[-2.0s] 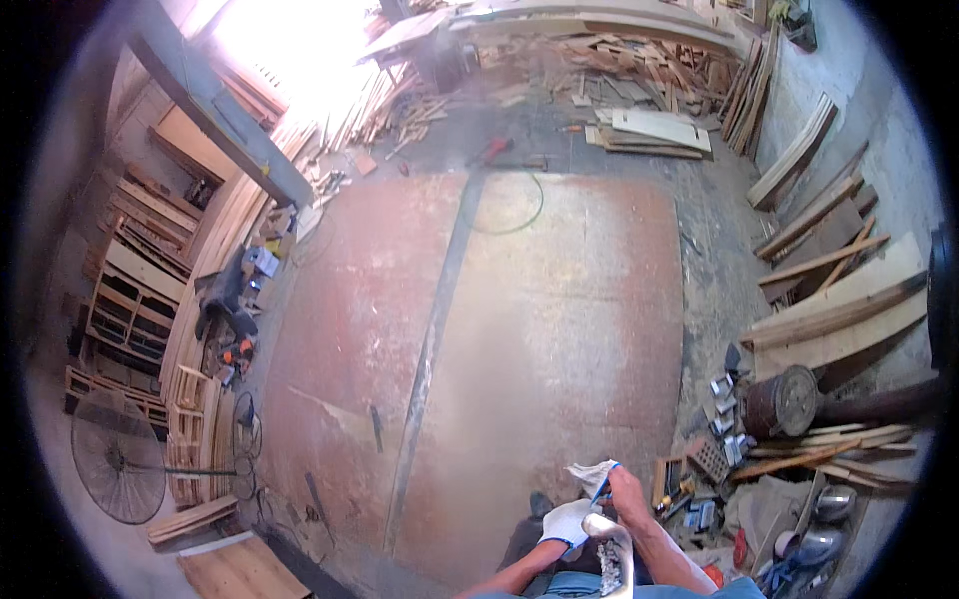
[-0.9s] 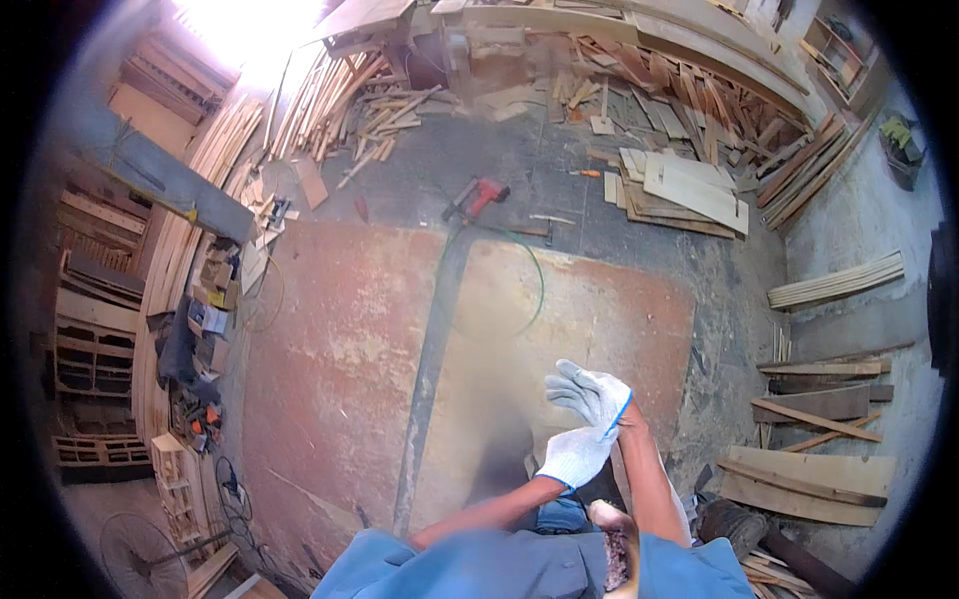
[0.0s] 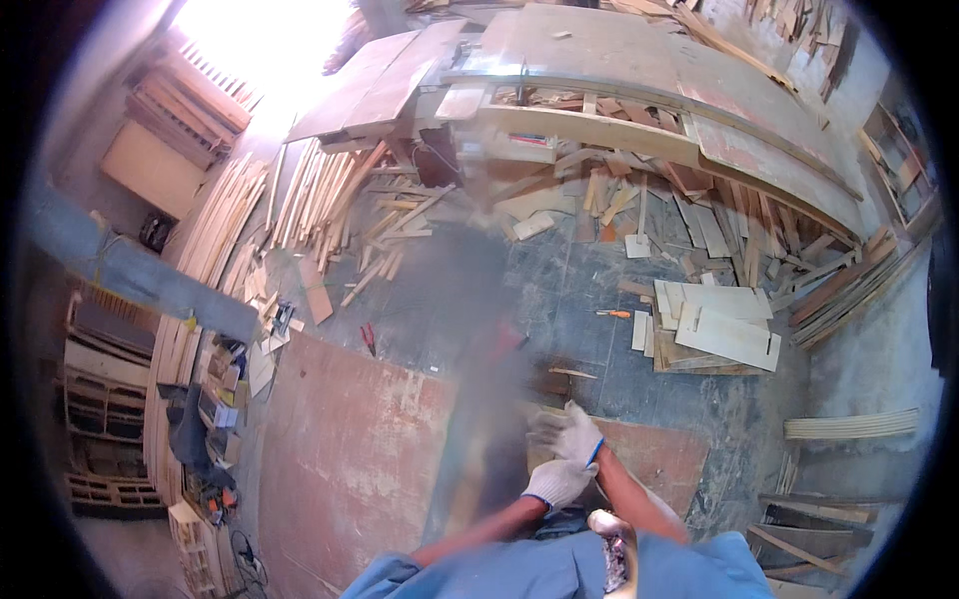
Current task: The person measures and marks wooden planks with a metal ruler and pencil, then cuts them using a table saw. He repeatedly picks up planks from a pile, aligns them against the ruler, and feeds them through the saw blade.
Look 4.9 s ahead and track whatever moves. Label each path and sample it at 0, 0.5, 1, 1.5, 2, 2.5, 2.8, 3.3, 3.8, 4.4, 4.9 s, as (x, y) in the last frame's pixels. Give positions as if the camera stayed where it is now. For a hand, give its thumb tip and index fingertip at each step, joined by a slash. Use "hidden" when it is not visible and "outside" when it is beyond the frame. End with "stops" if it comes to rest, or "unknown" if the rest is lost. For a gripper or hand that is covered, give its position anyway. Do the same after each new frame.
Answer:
left hand: (591, 467)/(585, 474) (566, 340)/(567, 351) (544, 184)/(545, 196) (501, 100)/(498, 97) (526, 80)/(523, 81) (530, 78)/(523, 80) (529, 80)/(522, 82) (528, 81)/(521, 84) (511, 114)/(516, 114) (515, 132)/(516, 134) (518, 131)/(521, 130)
right hand: (569, 413)/(540, 421) (520, 281)/(503, 279) (533, 142)/(512, 142) (526, 112)/(515, 116) (518, 121)/(513, 123) (499, 118)/(500, 114) (498, 123)/(498, 125) (524, 125)/(519, 127) (525, 143)/(527, 146) (544, 82)/(550, 85) (554, 73)/(556, 75)

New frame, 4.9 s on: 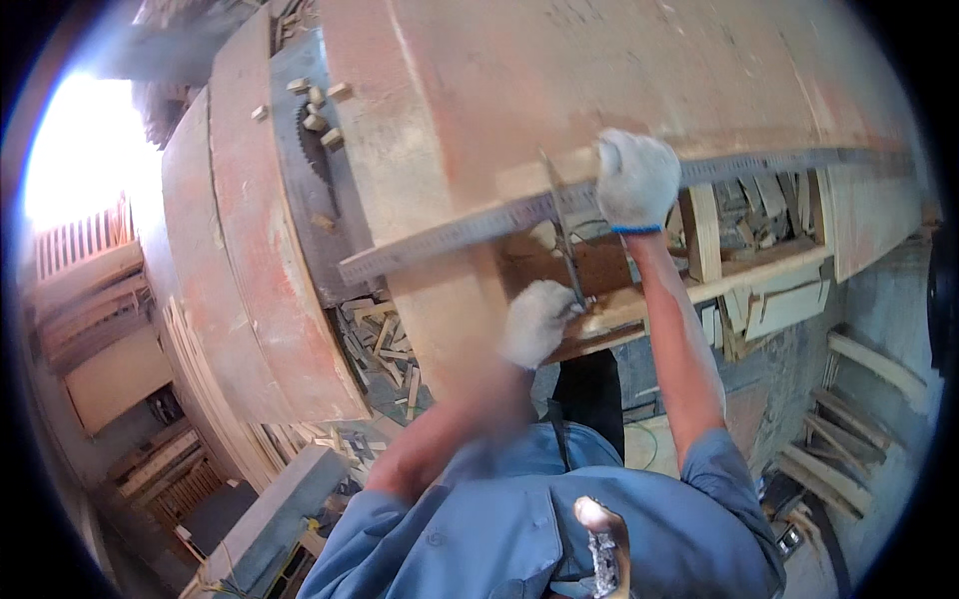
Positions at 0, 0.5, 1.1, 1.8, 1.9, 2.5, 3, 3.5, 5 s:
metal screw clamp: (563, 228) (550, 213) (546, 204) (537, 205) (542, 200) hidden hidden hidden (553, 200)
sliding saw table with metal ruler fence: (614, 67) (614, 67) (614, 67) (612, 33) (614, 28) (623, 39) (627, 37) (609, 40) (597, 45)
left hand: (571, 314)/(573, 303) (562, 283)/(562, 265) (569, 276)/(565, 270) (571, 282)/(540, 257) (576, 274)/(542, 251) (502, 48)/(478, 28) outside outside (336, 232)/(329, 246)
right hand: (607, 144)/(608, 140) (614, 237)/(610, 225) (579, 277)/(564, 260) (646, 135)/(639, 135) (641, 108)/(638, 106) (626, 120)/(635, 137) (624, 139)/(638, 150) (631, 136)/(641, 142) (650, 130)/(653, 134)

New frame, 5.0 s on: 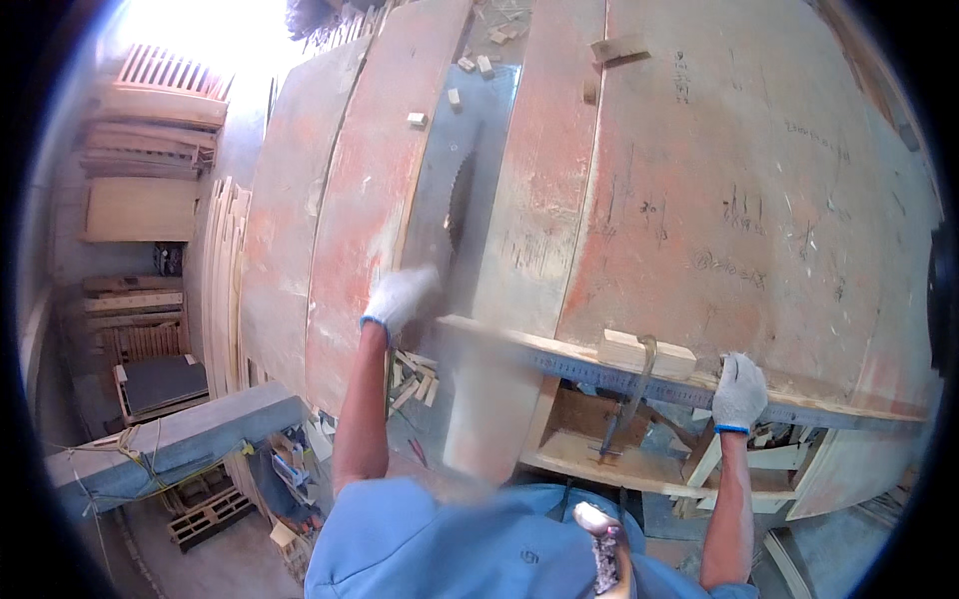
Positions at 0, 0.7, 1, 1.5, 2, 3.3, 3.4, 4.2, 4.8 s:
metal screw clamp: (632, 395) (632, 395) (632, 395) (621, 382) (620, 370) (615, 365) (618, 366) (651, 381) (754, 474)
sliding saw table with metal ruler fence: (742, 262) (752, 281) (749, 281) (748, 271) stops
left hand: (438, 287)/(423, 292) (603, 359)/(613, 335) (585, 456)/(595, 433) (613, 429)/(605, 421) (622, 428)/(608, 401) (603, 424)/(606, 393) (602, 423)/(607, 393) (593, 404)/(615, 413) (614, 381)/(611, 352)
right hand: (730, 358)/(730, 359) (727, 354)/(725, 358) (729, 348)/(727, 353) (726, 336)/(725, 345) (714, 341)/(715, 346) (592, 370)/(607, 363) (593, 369)/(606, 362) (641, 382)/(631, 380) (739, 475)/(730, 463)

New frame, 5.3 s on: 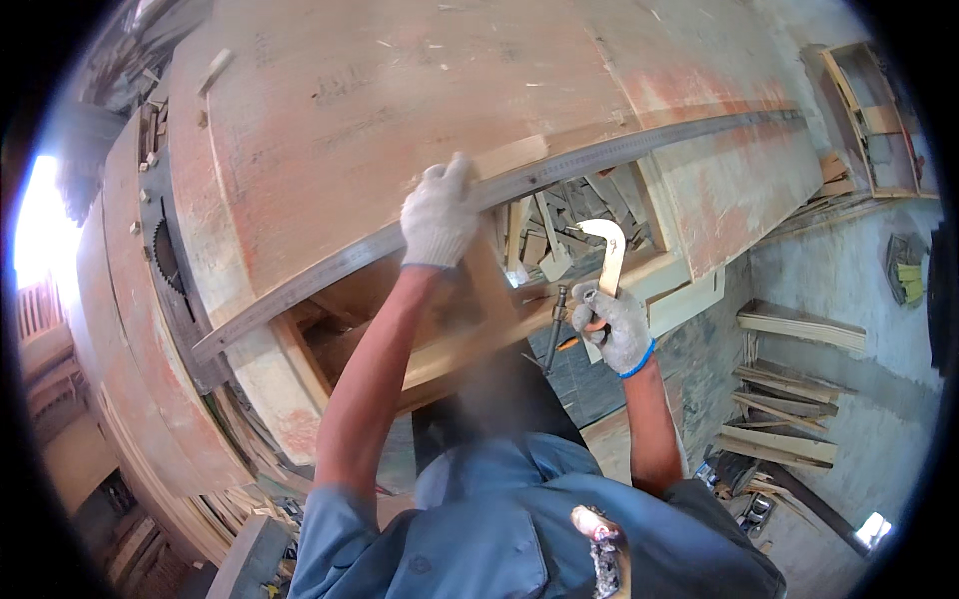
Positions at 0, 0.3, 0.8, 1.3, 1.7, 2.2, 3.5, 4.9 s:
metal screw clamp: (604, 282) (637, 251) (635, 214) (611, 171) (594, 157) (583, 153) (570, 188) (586, 186)
long wooden stop block: (494, 160) (553, 144) (559, 143) (554, 145) (564, 141) (574, 135) (569, 140) (582, 138)
left hand: (469, 185)/(462, 166) (516, 155)/(511, 136) (515, 153)/(516, 141) (513, 157)/(523, 136) (516, 156)/(523, 134) (563, 123)/(553, 115) (564, 128)/(553, 128) (565, 128)/(556, 124)
right hand: (592, 294)/(581, 293) (629, 264)/(614, 270) (633, 226)/(617, 231) (603, 178)/(590, 188) (587, 155)/(580, 172) (575, 158)/(583, 173) (589, 233)/(582, 250) (600, 223)/(586, 240)

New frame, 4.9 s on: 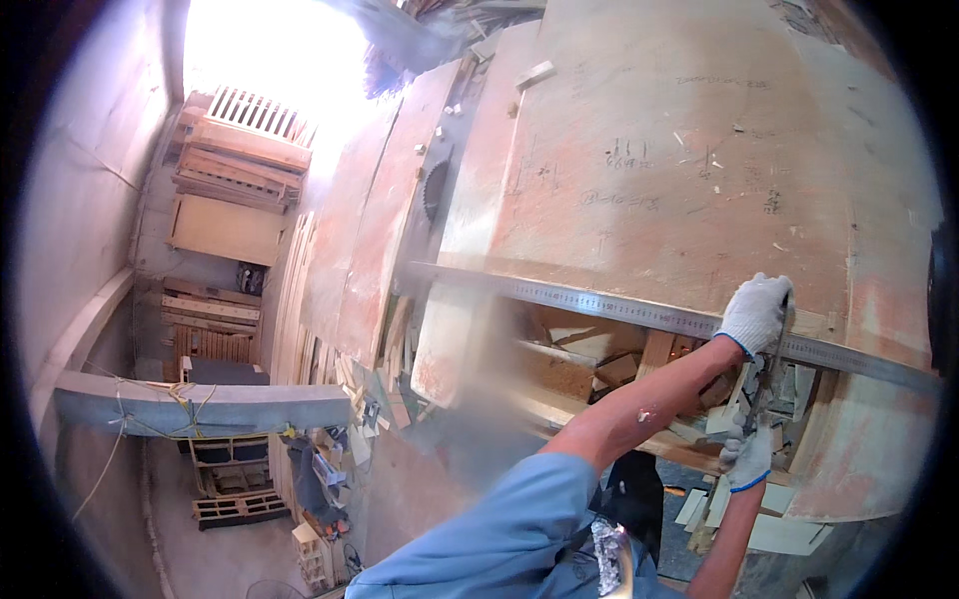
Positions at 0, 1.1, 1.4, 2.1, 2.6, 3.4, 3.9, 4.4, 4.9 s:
right hand: (763, 408)/(743, 414) (726, 432)/(750, 412) (735, 410)/(746, 408) (750, 413)/(741, 415) (759, 405)/(742, 410) (765, 406)/(743, 410) (765, 407)/(740, 411) (757, 409)/(738, 404) (731, 404)/(759, 392)

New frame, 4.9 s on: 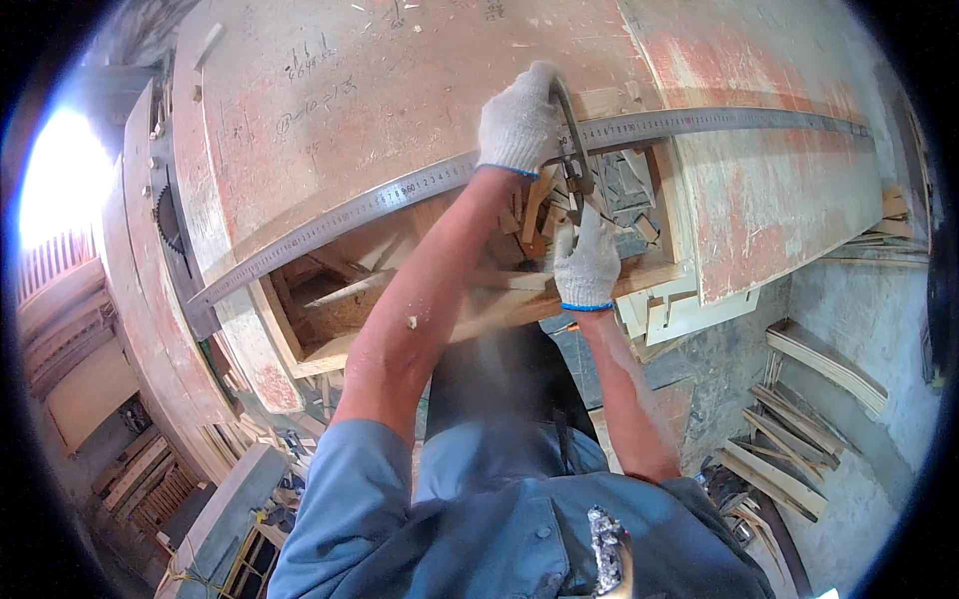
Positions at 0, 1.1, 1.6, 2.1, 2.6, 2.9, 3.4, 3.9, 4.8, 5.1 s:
metal screw clamp: (577, 157) (577, 158) (578, 159) (579, 165) (582, 164) (595, 174) (599, 162) (617, 151) hidden hidden
left hand: (561, 97)/(554, 81) (554, 100)/(553, 80) (555, 100)/(556, 82) (552, 99)/(552, 79) (556, 104)/(556, 83) (564, 118)/(564, 94) (567, 112)/(564, 96) (470, 372)/(468, 355) (444, 469)/(452, 464) (454, 488)/(460, 481)
right hand: (562, 229)/(587, 202) (594, 211)/(580, 226) (600, 209)/(573, 214) (606, 214)/(574, 222) (593, 214)/(587, 227) (602, 220)/(614, 249) (608, 214)/(601, 232) (652, 232)/(622, 239) (352, 386)/(380, 387) (295, 419)/(314, 415)

